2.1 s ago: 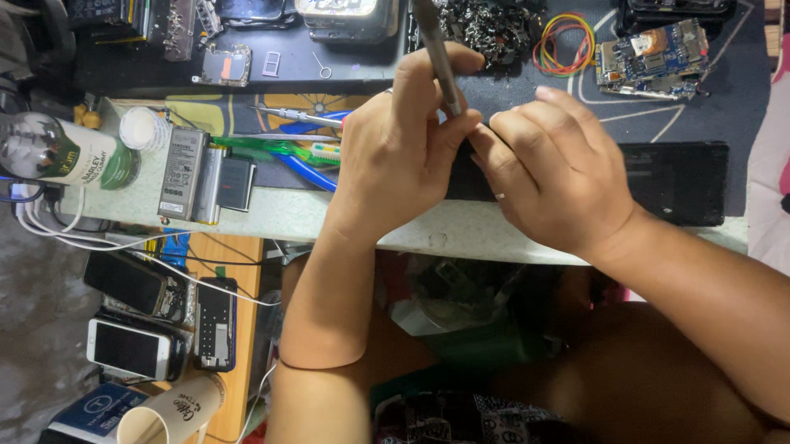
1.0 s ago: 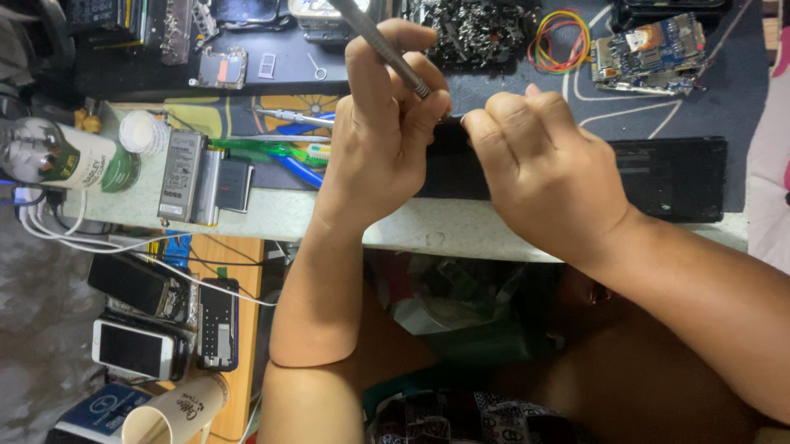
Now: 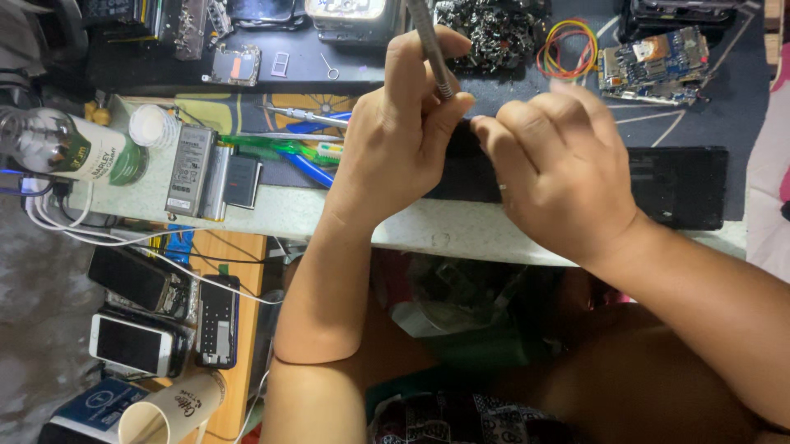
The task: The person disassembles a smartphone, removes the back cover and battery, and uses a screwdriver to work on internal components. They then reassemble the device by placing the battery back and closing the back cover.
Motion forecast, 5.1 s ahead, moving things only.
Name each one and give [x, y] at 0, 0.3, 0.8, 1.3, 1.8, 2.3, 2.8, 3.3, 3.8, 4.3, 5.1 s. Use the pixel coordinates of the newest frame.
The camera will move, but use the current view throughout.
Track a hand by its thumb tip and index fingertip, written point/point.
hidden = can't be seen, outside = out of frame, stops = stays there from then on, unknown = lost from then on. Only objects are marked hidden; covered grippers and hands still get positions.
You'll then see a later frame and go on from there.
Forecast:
gray metal screwdriver: [432, 47] [435, 44] [413, 44] [424, 60] [533, 170] [527, 173] [522, 177] [517, 181] [460, 61] [459, 61] [464, 65]
silver metal tweezers: [291, 136] [291, 136] [291, 136] [291, 136] [291, 136] [291, 136] [285, 122] [339, 73] [612, 54] [616, 66] [580, 120]
black smartphone body: [464, 163] [463, 161] [462, 158] [463, 168] [424, 167] [401, 134] [403, 130] [400, 144] [466, 143] [477, 142] [472, 146]
left hand: [466, 90]/[443, 48] [462, 94]/[443, 40] [457, 88]/[429, 47] [457, 95]/[430, 51] [488, 156]/[493, 125] [489, 172]/[510, 143] [488, 176]/[509, 151] [484, 170]/[492, 138] [479, 107]/[453, 58] [491, 101]/[461, 51] [483, 104]/[458, 62]
right hand: [484, 134]/[485, 124] [478, 140]/[481, 128] [483, 127]/[482, 112] [495, 136]/[501, 126] [416, 66]/[445, 59] [326, 128]/[311, 122] [315, 129]/[320, 114] [333, 38]/[348, 51] [657, 46]/[644, 41] [605, 87]/[622, 62] [538, 124]/[569, 104]

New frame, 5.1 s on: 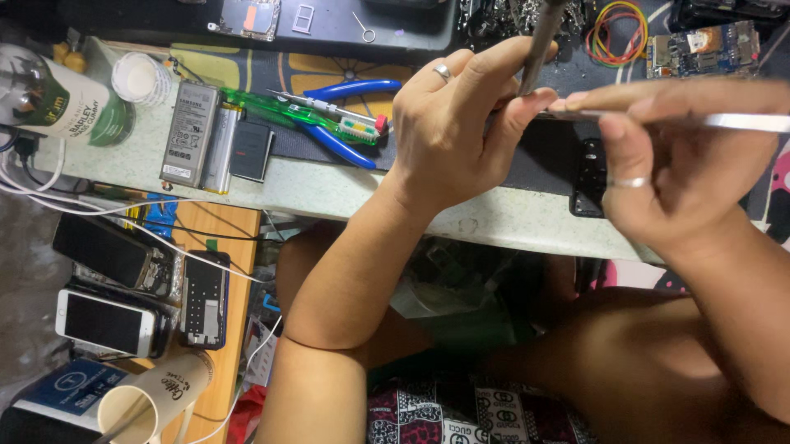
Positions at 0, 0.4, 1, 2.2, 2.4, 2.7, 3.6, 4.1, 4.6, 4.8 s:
gray metal screwdriver: [541, 43] [540, 40] [544, 44] [504, 128] [508, 134] [499, 134] [485, 138] [485, 162] [481, 164] [484, 159]
silver metal tweezers: [673, 120] [676, 75] [677, 93] [670, 148] [636, 183] [657, 168] [673, 147] [674, 140] [681, 123] [681, 120]
black smartphone body: [533, 136] [537, 137] [536, 139] [551, 113] [547, 113] [542, 114] [547, 117] stops
left hand: [551, 90]/[537, 39] [554, 89]/[542, 38] [553, 98]/[538, 54] [545, 130]/[533, 103] [535, 127]/[530, 106] [535, 131]/[526, 106] [537, 141]/[524, 101] [526, 144]/[531, 111] stops
right hand: [609, 118]/[653, 100] [630, 103]/[681, 72] [620, 101]/[677, 86] [624, 140]/[660, 113] [602, 164]/[614, 139] [608, 154]/[639, 122] [605, 133]/[635, 101] [607, 129]/[641, 95] [613, 116]/[672, 87] [611, 114]/[669, 86]

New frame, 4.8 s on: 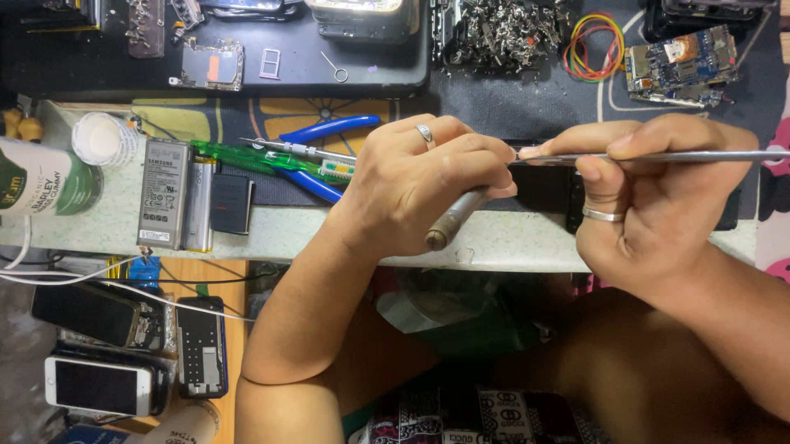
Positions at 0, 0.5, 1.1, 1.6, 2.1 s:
gray metal screwdriver: [458, 215] [457, 109] [477, 148] [486, 61] [493, 63]
silver metal tweezers: [654, 157] [653, 140] [658, 163] [667, 128] [665, 177]
left hand: [502, 194]/[496, 165] [514, 157]/[485, 120] [524, 162]/[495, 134] [522, 136]/[494, 89] [530, 137]/[499, 91]
right hand: [583, 160]/[639, 136] [581, 149]/[643, 123] [583, 161]/[635, 135] [629, 126]/[681, 110] [588, 173]/[635, 147]

